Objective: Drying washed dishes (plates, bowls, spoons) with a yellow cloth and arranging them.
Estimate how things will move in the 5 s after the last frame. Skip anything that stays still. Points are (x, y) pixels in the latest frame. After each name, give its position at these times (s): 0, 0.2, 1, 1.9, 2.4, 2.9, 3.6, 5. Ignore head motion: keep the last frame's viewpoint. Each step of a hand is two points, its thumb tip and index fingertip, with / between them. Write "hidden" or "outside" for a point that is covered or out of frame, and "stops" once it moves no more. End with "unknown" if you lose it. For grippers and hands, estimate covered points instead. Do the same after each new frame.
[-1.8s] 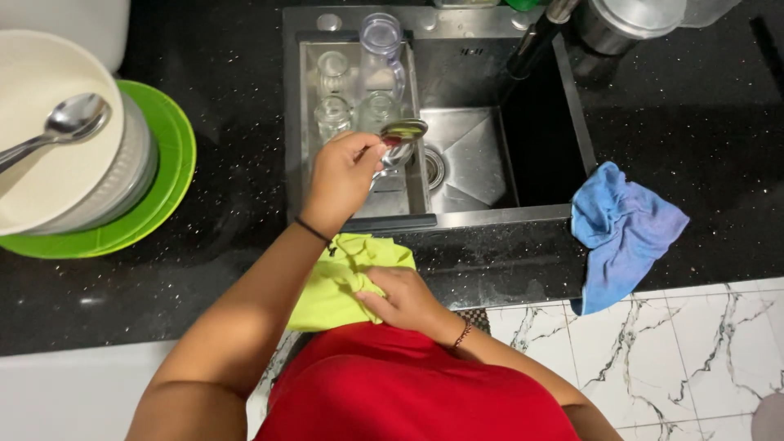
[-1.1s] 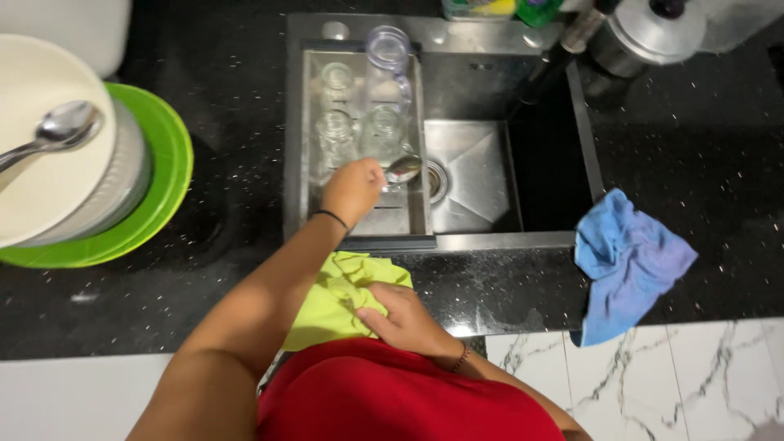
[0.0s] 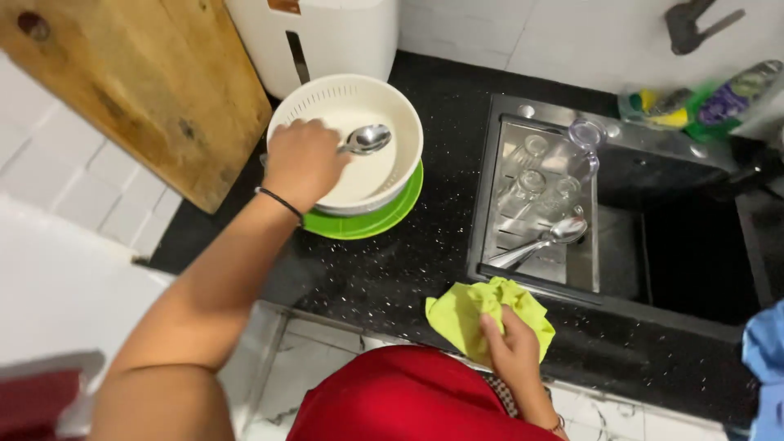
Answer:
yellow cloth: (483, 316) (477, 310) (473, 309) (473, 301) (475, 303) (475, 301) (476, 302) (483, 301)
steel spoon: hidden hidden (333, 138) (450, 314) (451, 314) (451, 313) (451, 312) (440, 309)
left hand: (352, 161)/(336, 151) (325, 161)/(313, 154) (317, 141)/(323, 128) (446, 321)/(461, 320) (444, 320)/(455, 321) (442, 318)/(455, 319) (442, 319)/(456, 319) (444, 313)/(445, 312)
right hand: (486, 317)/(487, 315) (460, 308)/(474, 305) (457, 311)/(470, 311) (470, 326)/(494, 304) (451, 329)/(491, 295) (433, 327)/(477, 293) (436, 332)/(476, 301) (449, 320)/(464, 288)

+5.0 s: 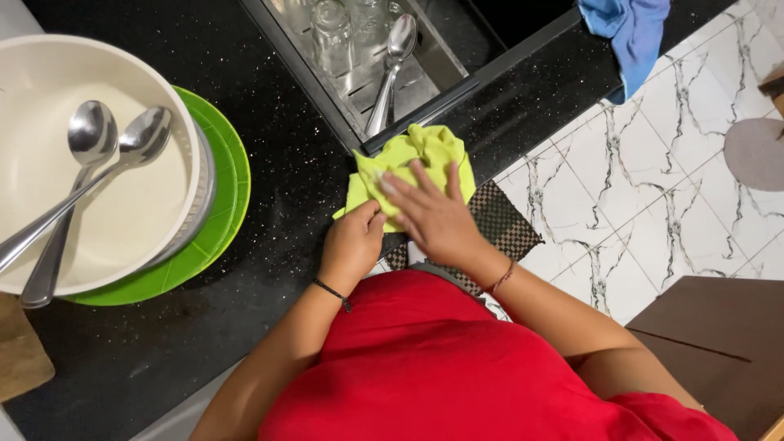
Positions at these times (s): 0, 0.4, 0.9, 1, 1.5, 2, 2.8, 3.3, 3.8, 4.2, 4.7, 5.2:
yellow cloth: (405, 174) (403, 170) (406, 178) (413, 172) (433, 175) (441, 178) (438, 177) (427, 173) (442, 166) (441, 162) (432, 179) (418, 174)
steel spoon: (377, 213) (380, 209) (421, 150) (441, 127) (446, 134) (438, 156) (418, 134) (303, 59) (413, 63) (401, 66) (419, 61) (404, 60)
left hand: (384, 214)/(383, 211) (379, 215)/(380, 206) (410, 184)/(402, 166) (424, 171)/(409, 148) (477, 138)/(437, 115) (455, 133)/(455, 110) (452, 116)/(475, 114) (349, 59)/(378, 60) (413, 56)/(409, 59) (407, 67)/(397, 63) (436, 72)/(421, 63) (146, 157)/(125, 158)
right hand: (394, 216)/(381, 179) (406, 203)/(396, 164) (441, 157)/(420, 162) (454, 143)/(425, 140) (436, 159)/(418, 127) (438, 167)/(433, 163) (447, 155)/(425, 146) (452, 155)/(451, 150) (455, 160)/(463, 151) (453, 156)/(464, 149) (448, 154)/(445, 153) (445, 147)/(440, 148)

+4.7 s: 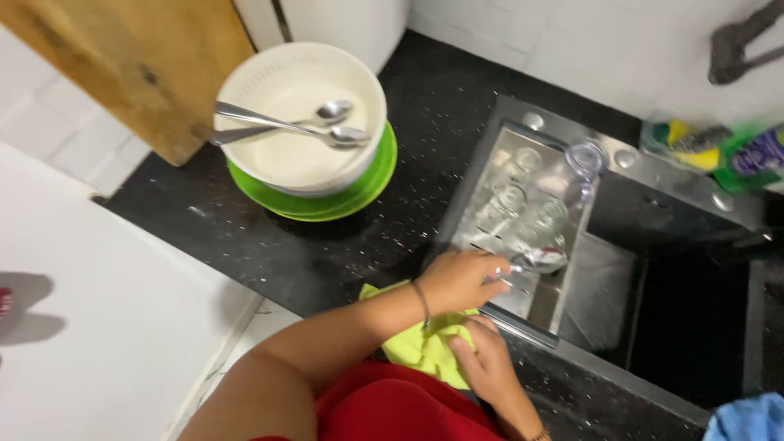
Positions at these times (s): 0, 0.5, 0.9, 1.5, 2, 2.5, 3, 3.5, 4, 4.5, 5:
yellow cloth: (425, 339) (425, 326) (414, 319) (406, 320) (438, 341) (413, 313) (415, 309) (413, 302) (411, 311) (415, 308) (419, 311)
steel spoon: (294, 126) (294, 126) (302, 125) (289, 103) (392, 296) (399, 322) (384, 323) stops
left hand: (504, 286)/(503, 271) (308, 141)/(302, 132) (309, 123)/(310, 129) (297, 98)/(297, 91) (395, 298)/(407, 304) (406, 327)/(413, 324) (399, 322)/(407, 321) stops
right hand: (453, 340)/(454, 338) (459, 334)/(458, 333) (433, 330)/(440, 334) (427, 332)/(436, 334) (512, 365)/(505, 343) (443, 364)/(465, 345) (369, 336)/(425, 311) (388, 325)/(448, 304) (358, 335)/(420, 308) (385, 331)/(443, 308) (373, 333)/(422, 306)

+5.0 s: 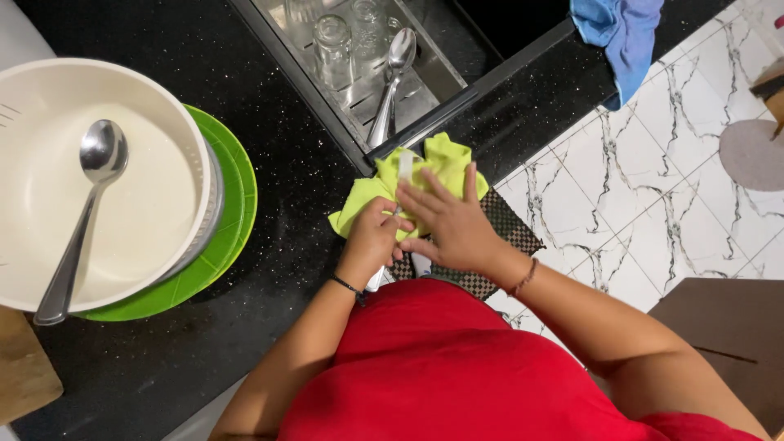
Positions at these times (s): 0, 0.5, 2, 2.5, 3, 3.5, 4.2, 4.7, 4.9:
yellow cloth: (404, 190) (438, 188) (407, 196) (423, 183) (439, 196) (429, 191) (432, 190) (426, 180) (418, 180)
steel spoon: (390, 227) (390, 197) (415, 129) (420, 149) (405, 187) (382, 174) (404, 151) (388, 153) (382, 155)
left hand: (395, 220)/(398, 210) (394, 205)/(399, 198) (413, 150)/(412, 144) (443, 165)/(393, 139) (407, 178)/(404, 157) (397, 173)/(410, 173) (413, 178)/(421, 177) (405, 160)/(399, 150) (392, 157)/(388, 149)
right hand: (401, 242)/(400, 186) (488, 132)/(479, 131) (420, 140)/(407, 143) (412, 179)/(380, 167) (405, 195)/(399, 196) (407, 199)/(382, 178) (409, 140)/(390, 128) (410, 134)/(371, 133) (400, 165)/(375, 163)

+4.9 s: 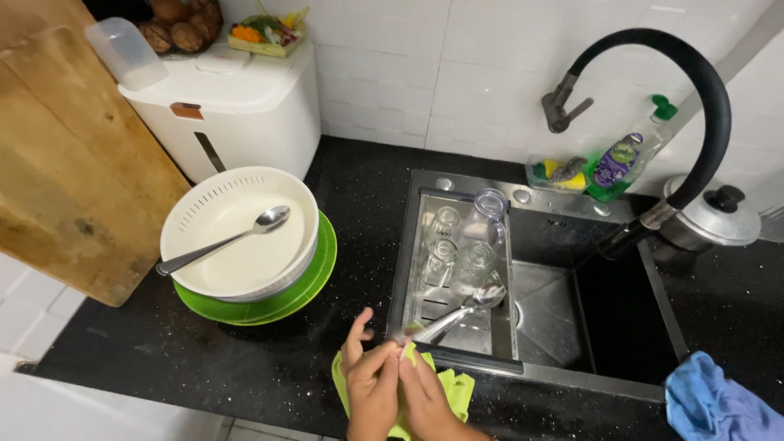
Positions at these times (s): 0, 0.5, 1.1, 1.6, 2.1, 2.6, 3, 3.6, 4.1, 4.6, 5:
yellow cloth: (410, 390) (408, 396) (414, 397) (417, 396) (414, 404) (408, 403) (405, 385) (395, 392) (401, 393) (401, 389) (399, 387)
steel spoon: (394, 344) (360, 325) (473, 290) (464, 306) stops
steel spoon: (227, 241) (227, 241) (227, 241) (227, 241) (227, 241) (227, 241) (239, 234) (233, 224) (343, 349) (385, 420) (389, 415)
left hand: (396, 351)/(398, 343) (362, 328)/(367, 328) (484, 290)/(486, 284) (471, 304)/(474, 302) (478, 314)/(476, 301) (314, 256)/(314, 244) (250, 240)/(245, 238) (223, 229)/(230, 228) (336, 356)/(342, 347) (396, 420)/(400, 421) (393, 419)/(392, 419)
right hand: (405, 364)/(391, 347) (391, 385)/(389, 385) (404, 406)/(400, 395) (412, 398)/(406, 392) (414, 402)/(410, 399) (439, 393)/(416, 394) (408, 396)/(405, 390) (404, 393)/(403, 379) (453, 397)/(465, 393) (372, 439)/(413, 392) (393, 426)/(438, 385)

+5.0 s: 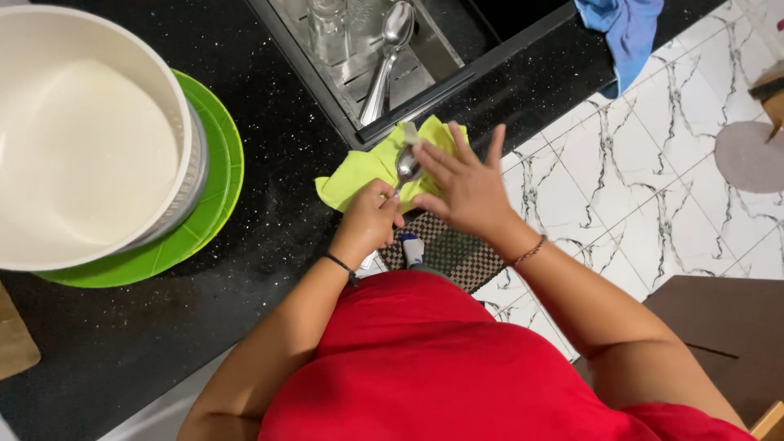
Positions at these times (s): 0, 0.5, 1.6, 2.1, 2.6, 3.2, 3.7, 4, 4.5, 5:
yellow cloth: (390, 172) (392, 168) (413, 171) (416, 164) (421, 167) (419, 171) (400, 175) (403, 170) (419, 157) (430, 156)
steel spoon: (391, 202) (391, 202) (369, 174) (408, 143) (351, 177) (331, 185) (315, 167) (356, 190) (408, 155) (392, 40)
left hand: (397, 201)/(396, 202) (396, 201)/(397, 200) (373, 193)/(370, 186) (383, 162)/(390, 137) (373, 174)/(369, 148) (351, 172)/(360, 160) (318, 159)/(319, 146) (364, 182)/(375, 168) (418, 145)/(423, 132) (396, 35)/(393, 32)
right hand: (411, 201)/(418, 144) (423, 201)/(401, 174) (432, 141)/(421, 134) (393, 148)/(376, 143) (355, 189)/(353, 165) (359, 178)/(356, 166) (408, 140)/(392, 133) (380, 182)/(370, 142) (429, 145)/(423, 108) (482, 139)/(472, 127)

